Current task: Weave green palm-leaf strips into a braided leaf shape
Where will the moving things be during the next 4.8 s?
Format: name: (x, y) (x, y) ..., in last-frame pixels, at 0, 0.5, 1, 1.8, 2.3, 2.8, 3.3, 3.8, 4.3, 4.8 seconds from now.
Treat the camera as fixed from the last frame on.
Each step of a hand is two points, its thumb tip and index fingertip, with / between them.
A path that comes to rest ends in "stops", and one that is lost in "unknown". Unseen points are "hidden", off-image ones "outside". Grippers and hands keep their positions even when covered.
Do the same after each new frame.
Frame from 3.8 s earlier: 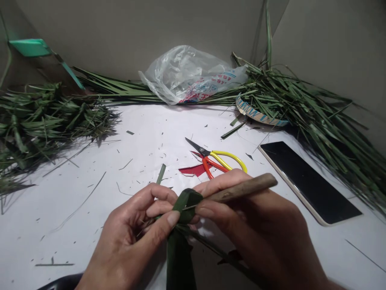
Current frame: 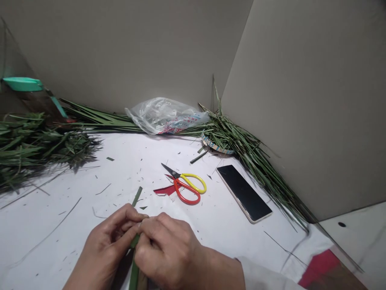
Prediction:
woven green palm-leaf piece: (135, 246) (145, 237) (147, 235) (152, 235) (155, 236) (155, 236) (154, 236) (149, 239) (139, 253) (139, 258)
wooden-handled awl: (142, 280) (177, 213) (182, 217) (184, 197) (182, 195) (182, 195) (182, 196) (177, 213) hidden hidden
left hand: (151, 222)/(142, 233) (151, 214)/(146, 217) (153, 216)/(148, 222) (158, 222)/(155, 229) (159, 225)/(156, 233) (160, 226)/(155, 236) (160, 226)/(156, 234) (157, 223)/(147, 238) (156, 222)/(146, 235) (150, 227)/(143, 239)
right hand: (149, 240)/(139, 256) (158, 217)/(154, 222) (156, 223)/(153, 218) (164, 212)/(161, 210) (161, 207)/(162, 210) (163, 206)/(163, 209) (161, 209)/(160, 213) (155, 225)/(148, 223) (141, 247)/(127, 232) (149, 251)/(133, 246)

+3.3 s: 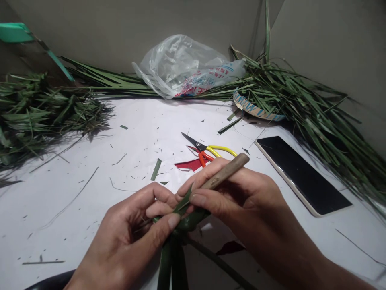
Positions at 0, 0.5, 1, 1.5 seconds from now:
woven green palm-leaf piece: (179, 230) (172, 231) (158, 252) (160, 253)
wooden-handled awl: (221, 176) (214, 201) hidden hidden
left hand: (185, 211)/(180, 219) (180, 206)/(168, 223) (179, 205)/(166, 221) (171, 211)/(164, 224)
right hand: (187, 191)/(187, 200) (179, 214)/(168, 212) (160, 243)/(134, 227) (173, 254)/(150, 236)

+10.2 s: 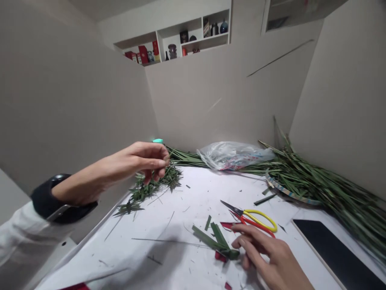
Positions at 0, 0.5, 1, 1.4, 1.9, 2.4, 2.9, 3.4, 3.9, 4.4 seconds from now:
red and yellow scissors: (250, 217) (250, 217) (250, 217) (250, 217) (246, 214) (257, 212) (251, 226) (261, 228) (266, 225) (265, 225)
long thin palm-leaf rib: hidden (239, 228) (243, 230) (244, 232) (231, 209) (223, 193) (236, 191) (247, 197) (229, 227) (217, 230)
left hand: (170, 166)/(166, 171) (238, 235)/(229, 240) unknown
right hand: (239, 237)/(230, 230) (250, 220)/(241, 222) (239, 228)/(237, 240) (251, 214)/(254, 227) (251, 216)/(252, 210) (259, 218)/(257, 205) (243, 231)/(242, 217) (249, 215)/(252, 224) (255, 222)/(257, 218) (260, 221)/(262, 214)

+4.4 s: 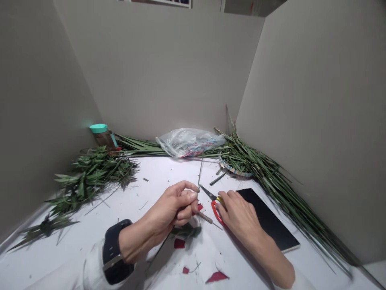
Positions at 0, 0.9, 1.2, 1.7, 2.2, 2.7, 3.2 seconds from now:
woven green palm-leaf piece: (186, 231) (186, 231) (186, 231) (186, 231) (179, 231) (181, 230) (173, 235)
long thin palm-leaf rib: (172, 228) (205, 202) (197, 196) (186, 201) (234, 194) (247, 223) (237, 249)
left hand: (199, 193)/(198, 193) (170, 212)/(162, 229) (137, 210)/(133, 222) (121, 219)/(105, 245) (174, 229)/(169, 246) (143, 221)/(144, 227) (146, 235)/(150, 232)
right hand: (213, 201)/(214, 195) (248, 185)/(248, 192) (263, 179)/(264, 182) (259, 176)/(256, 179) (189, 226)/(176, 223) (190, 223)/(193, 223) (172, 236)/(181, 266)

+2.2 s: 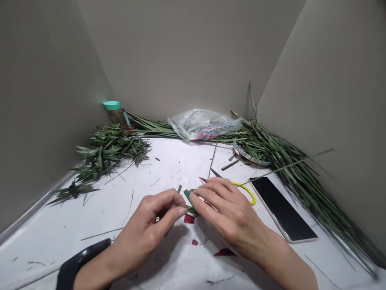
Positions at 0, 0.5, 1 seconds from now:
long thin palm-leaf rib: (256, 178) (262, 209) (258, 232)
left hand: (188, 205)/(182, 220) (157, 195)/(157, 200) (160, 207)/(164, 205)
right hand: (204, 204)/(189, 200) (200, 202)/(203, 202) (185, 211)/(193, 238)

